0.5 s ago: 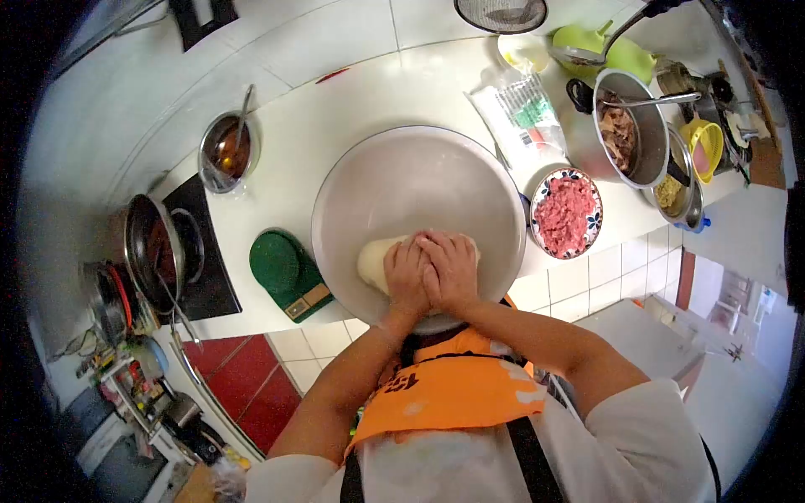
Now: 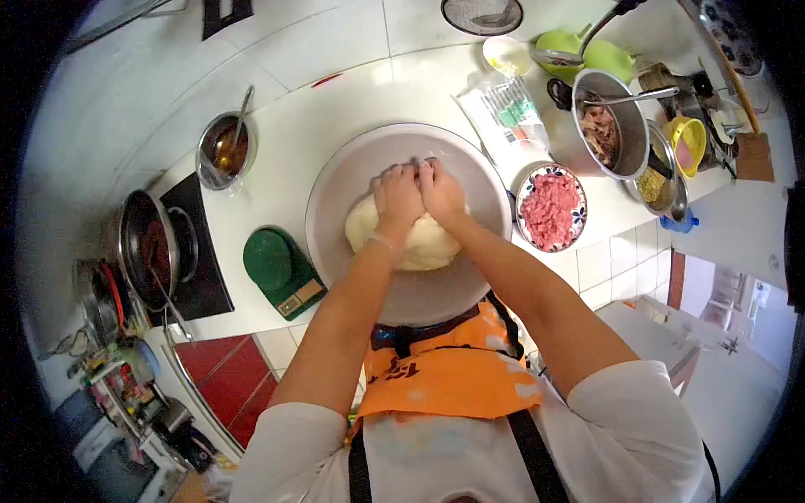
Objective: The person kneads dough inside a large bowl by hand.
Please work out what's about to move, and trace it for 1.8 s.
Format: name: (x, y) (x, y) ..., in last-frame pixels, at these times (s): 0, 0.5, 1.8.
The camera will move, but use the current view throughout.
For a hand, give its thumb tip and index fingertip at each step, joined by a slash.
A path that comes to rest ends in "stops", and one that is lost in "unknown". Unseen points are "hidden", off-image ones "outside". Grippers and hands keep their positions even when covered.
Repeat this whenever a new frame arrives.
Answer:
pale lump of dough: (406, 231) (393, 281) (390, 228)
left hand: (425, 181)/(417, 169) (419, 271)/(410, 256) (343, 233)/(376, 218)
right hand: (425, 168)/(428, 166) (408, 279)/(408, 252) (412, 248)/(383, 206)

